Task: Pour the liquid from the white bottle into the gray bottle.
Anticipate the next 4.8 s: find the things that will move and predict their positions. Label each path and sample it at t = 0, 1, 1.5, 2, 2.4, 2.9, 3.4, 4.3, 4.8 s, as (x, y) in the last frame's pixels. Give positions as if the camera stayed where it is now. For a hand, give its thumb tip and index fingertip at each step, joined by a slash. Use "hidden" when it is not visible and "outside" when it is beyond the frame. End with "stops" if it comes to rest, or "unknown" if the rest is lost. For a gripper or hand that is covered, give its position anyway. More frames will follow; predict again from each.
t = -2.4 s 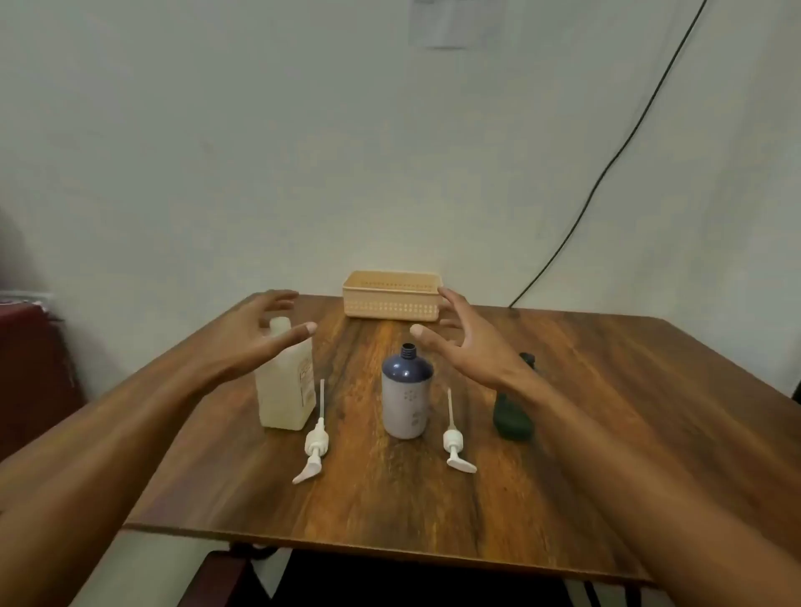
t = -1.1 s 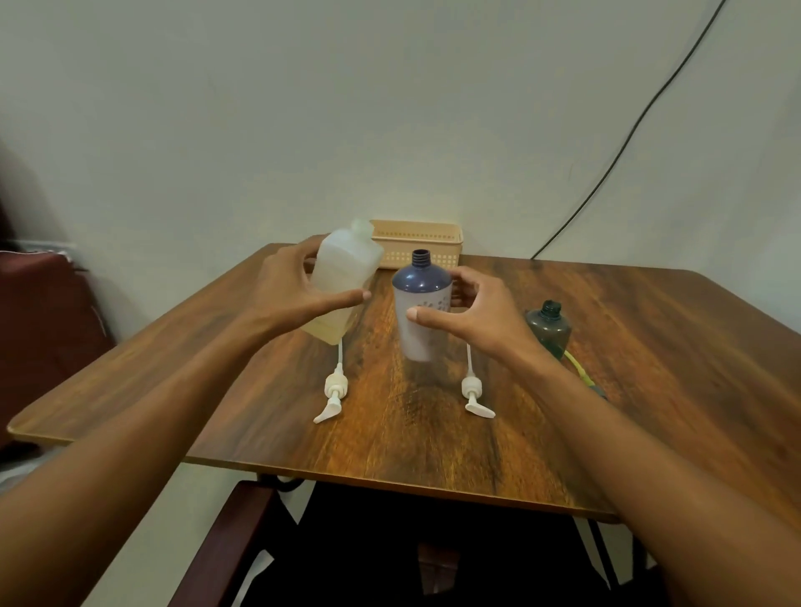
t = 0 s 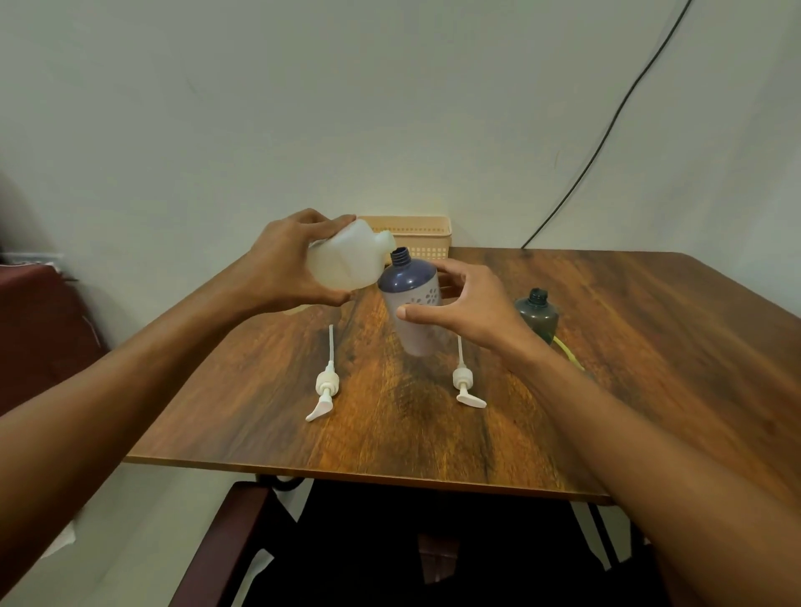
translucent white bottle: (335, 263) (333, 239) (335, 237) stops
left hand: (350, 296)/(352, 214) (344, 277)/(361, 196) (342, 273)/(365, 192) stops

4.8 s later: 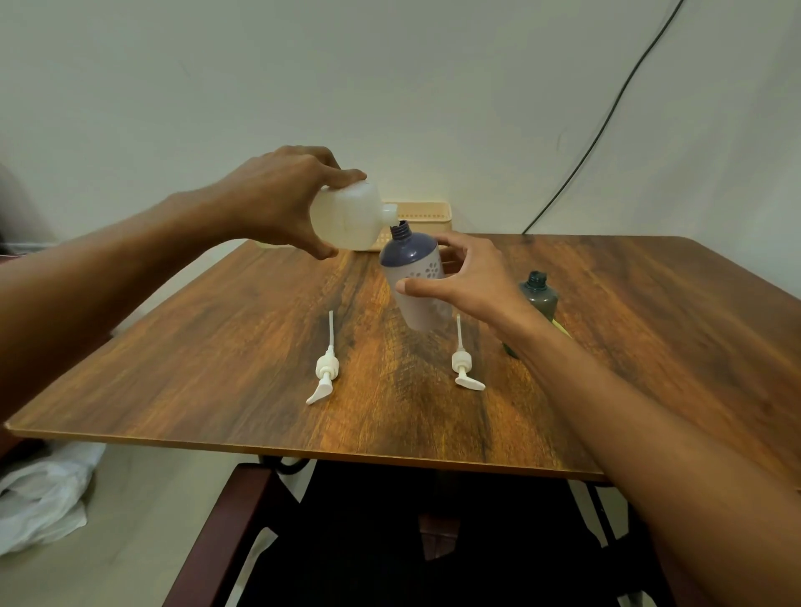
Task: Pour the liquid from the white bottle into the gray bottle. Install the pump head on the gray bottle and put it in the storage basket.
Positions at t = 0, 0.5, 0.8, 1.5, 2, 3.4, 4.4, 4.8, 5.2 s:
translucent white bottle: (332, 215) (333, 216) (333, 215) (334, 216) (334, 217) (333, 219) (267, 315) stops
gray bottle with blue top: (414, 278) (415, 278) (414, 279) (415, 279) (415, 280) (415, 280) (414, 270) (420, 266) (427, 252)
left hand: (341, 255)/(366, 170) (343, 257)/(368, 171) (342, 258)/(367, 171) (343, 258)/(368, 172) (344, 258)/(369, 172) (344, 257)/(367, 174) (289, 313)/(258, 270) (287, 317)/(253, 275) (304, 255)/(250, 181)
right hand: (402, 280)/(421, 236) (402, 280)/(423, 236) (401, 280)/(422, 237) (403, 281)/(424, 238) (402, 282)/(422, 238) (403, 283)/(424, 240) (400, 271)/(423, 234) (407, 266)/(430, 231) (414, 251)/(439, 218)

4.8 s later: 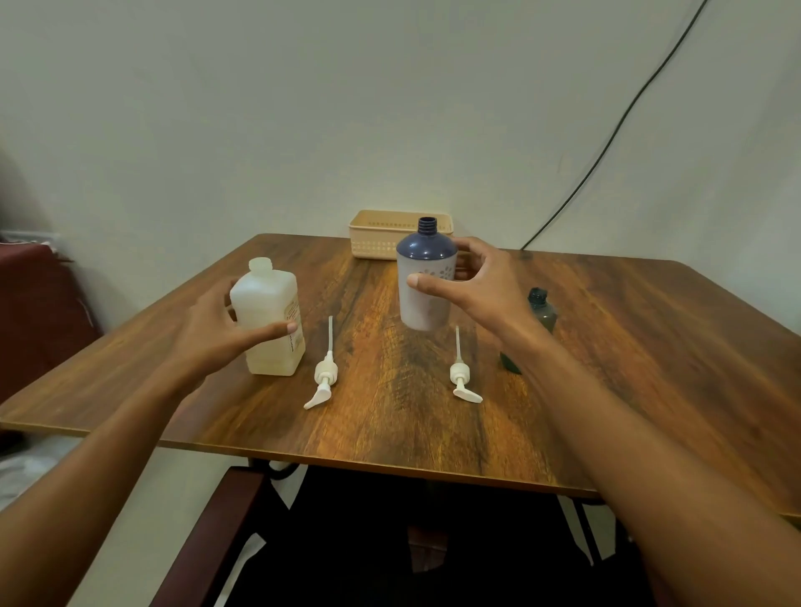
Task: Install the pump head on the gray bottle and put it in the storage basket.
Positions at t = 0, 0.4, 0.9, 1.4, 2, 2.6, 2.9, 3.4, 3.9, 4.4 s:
gray bottle with blue top: (425, 277) (433, 264) (437, 247) (429, 253) (416, 264) (417, 265) (425, 272) (430, 275) (431, 277) (438, 281)
white pump head: (459, 373) (459, 373) (459, 373) (459, 373) (462, 375) (504, 204) (514, 73) (461, 154) (442, 216) (447, 218)
left hand: (290, 321)/(258, 277) (314, 260)/(262, 184) (448, 285)/(414, 194) (449, 267)/(415, 210) (439, 276)/(404, 223) (438, 280)/(403, 227) (444, 286)/(411, 230) (449, 288)/(416, 232) (452, 288)/(418, 232) (461, 291)/(427, 233)
right hand: (413, 276)/(436, 243) (421, 262)/(446, 231) (423, 244)/(454, 208) (435, 264)/(451, 224) (469, 375)/(443, 363) (502, 222)/(501, 187) (515, 80)/(516, 68) (465, 164)/(464, 147) (443, 224)/(437, 206) (446, 222)/(439, 220)

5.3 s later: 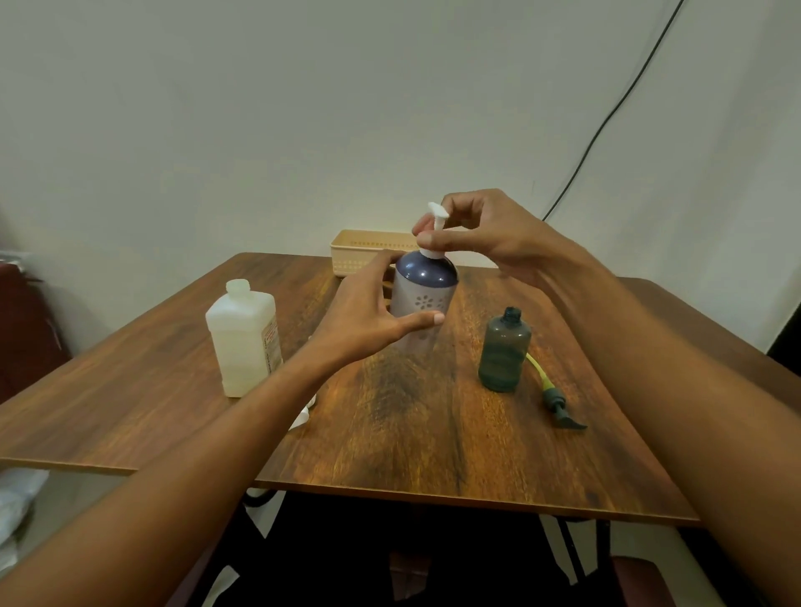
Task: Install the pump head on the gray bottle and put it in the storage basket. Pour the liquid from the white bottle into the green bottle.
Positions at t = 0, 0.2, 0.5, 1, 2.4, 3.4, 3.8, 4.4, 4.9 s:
gray bottle with blue top: (422, 300) (423, 300) (428, 301) (427, 297) (360, 204) (357, 235) (360, 227) stops
white pump head: (433, 240) (432, 240) (442, 236) (434, 230) (361, 174) (359, 214) stops
left hand: (441, 310)/(408, 251) (441, 309)/(408, 251) (448, 309)/(415, 242) (446, 302)/(413, 248) (351, 201)/(350, 188) (345, 224)/(340, 208) (336, 201)/(334, 187) (253, 285)/(246, 249) (276, 348)/(242, 302)
right hand: (421, 238)/(428, 240) (414, 225)/(418, 236) (414, 246)/(417, 243) (420, 237)/(428, 234) (348, 178)/(363, 177) (355, 208)/(368, 209) (382, 180)/(392, 185) (517, 292)/(504, 290) (503, 365)/(506, 328)

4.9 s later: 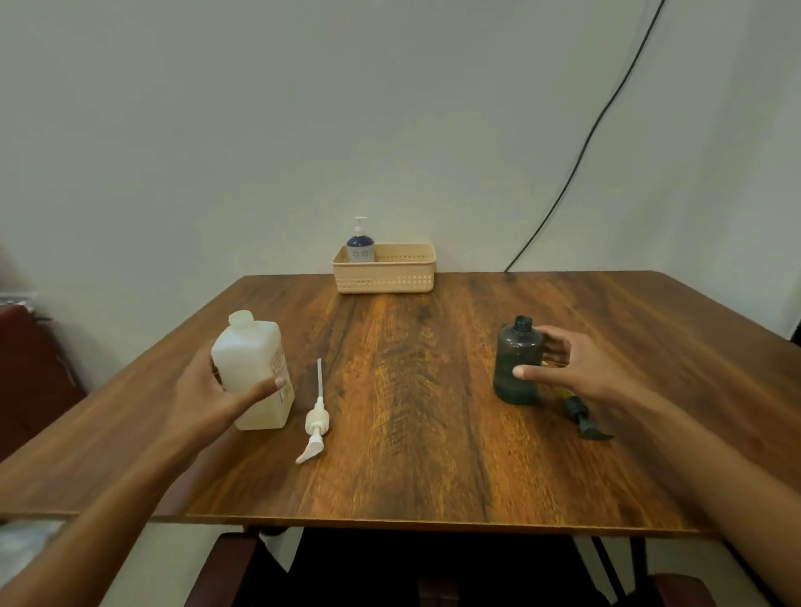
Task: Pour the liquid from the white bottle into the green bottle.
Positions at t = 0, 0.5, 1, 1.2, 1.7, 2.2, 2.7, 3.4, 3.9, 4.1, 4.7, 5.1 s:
translucent white bottle: (254, 373) (319, 319) (358, 302) (358, 293) (349, 295) (344, 289) stops
green bottle: (518, 363) (471, 310) (443, 323) (439, 326) (436, 331) (433, 337) (434, 339) (436, 343) stops
left hand: (283, 379)/(246, 333) (341, 324)/(304, 275) (381, 323)/(366, 249) (379, 324)/(372, 245) (365, 329)/(367, 244) (355, 326)/(367, 243) (354, 323)/(368, 239) stops
right hand: (519, 378)/(518, 338) (464, 318)/(471, 283) (434, 331)/(440, 285) (430, 331)/(438, 286) (427, 338)/(434, 290) (424, 343)/(431, 298) (423, 346)/(430, 301) (426, 350)/(433, 305) stops

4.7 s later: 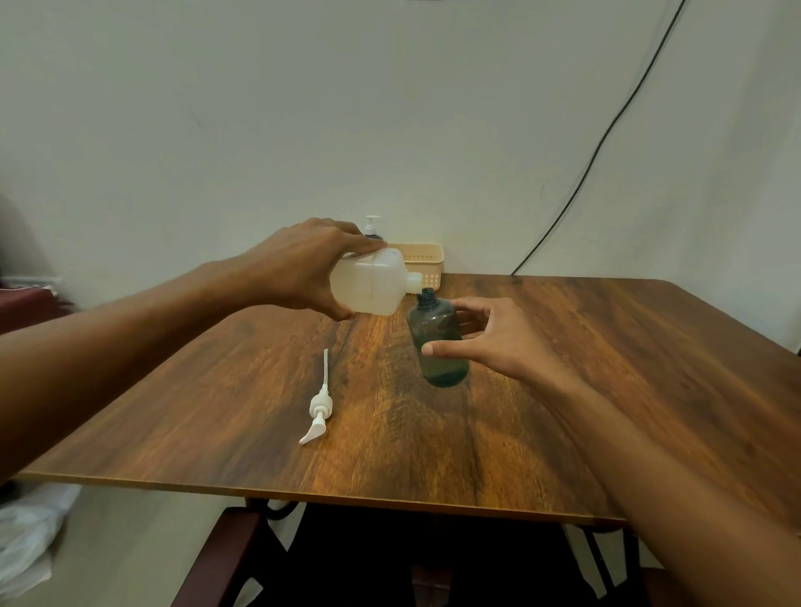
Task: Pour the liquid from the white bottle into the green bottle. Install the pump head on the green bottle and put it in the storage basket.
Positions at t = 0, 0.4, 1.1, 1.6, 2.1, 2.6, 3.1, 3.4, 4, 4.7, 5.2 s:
translucent white bottle: (355, 280) (356, 280) (355, 281) (354, 280) (354, 281) (352, 283) (352, 286) (351, 296) (287, 317) (264, 354) (261, 357)
green bottle: (438, 339) (437, 339) (437, 340) (436, 339) (436, 341) (435, 342) (436, 343) (433, 341) (443, 313) (455, 306) (453, 291)
left hand: (360, 313)/(382, 234) (358, 312)/(383, 234) (360, 310)/(385, 232) (357, 313)/(383, 236) (355, 314)/(382, 237) (356, 314)/(383, 238) (358, 316)/(382, 239) (358, 328)/(375, 252) (309, 324)/(287, 277) (283, 366)/(264, 317) (394, 288)/(374, 215)
right hand: (427, 344)/(434, 302) (427, 344)/(434, 301) (425, 344)/(433, 303) (426, 345)/(433, 304) (425, 345)/(433, 303) (425, 347)/(433, 305) (425, 346)/(433, 303) (423, 345)/(430, 304) (434, 317)/(443, 284) (449, 309)/(460, 277) (445, 292)/(456, 260)

